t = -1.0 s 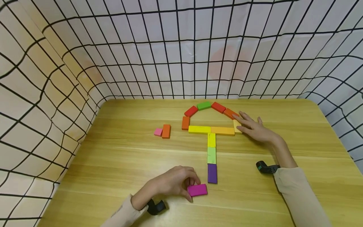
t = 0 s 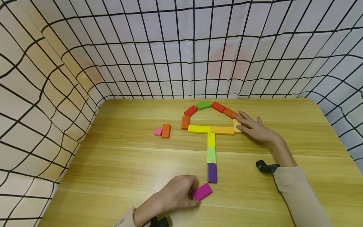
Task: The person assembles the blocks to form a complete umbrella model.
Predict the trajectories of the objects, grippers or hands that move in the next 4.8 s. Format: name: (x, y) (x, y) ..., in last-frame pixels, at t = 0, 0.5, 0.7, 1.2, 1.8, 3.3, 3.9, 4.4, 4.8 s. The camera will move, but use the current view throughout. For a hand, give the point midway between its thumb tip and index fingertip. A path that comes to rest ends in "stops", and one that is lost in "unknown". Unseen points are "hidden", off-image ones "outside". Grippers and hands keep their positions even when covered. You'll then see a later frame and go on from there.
orange rectangular block: (166, 131) (166, 131) (166, 131) (166, 131) (166, 131) (166, 131) (166, 131) (169, 136) (177, 167)
left hand: (199, 197) (203, 191) (205, 191) (206, 191) (206, 190) (168, 134) (169, 131) (172, 138) (180, 167)

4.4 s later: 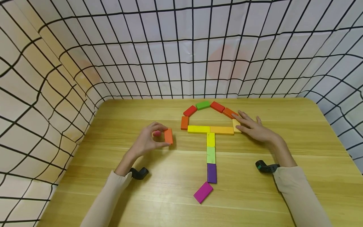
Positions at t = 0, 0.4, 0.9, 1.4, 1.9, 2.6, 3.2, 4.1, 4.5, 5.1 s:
orange rectangular block: (168, 137) (177, 168) (184, 179) (184, 184) (184, 188) stops
left hand: (172, 138) (180, 168) (188, 179) (189, 185) (188, 187) (188, 186) (189, 186) (188, 184) (177, 162) (158, 131)

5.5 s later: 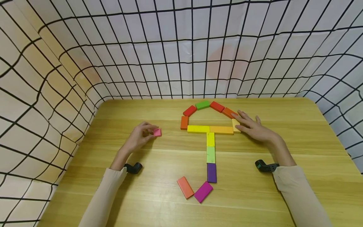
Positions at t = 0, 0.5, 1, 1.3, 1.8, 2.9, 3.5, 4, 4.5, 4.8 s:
small pink square block: (157, 132) (158, 135) (165, 148) (171, 162) (175, 169) (177, 173) stops
left hand: (159, 132) (160, 135) (168, 148) (174, 162) (178, 170) (181, 174) (182, 177) (182, 179) stops

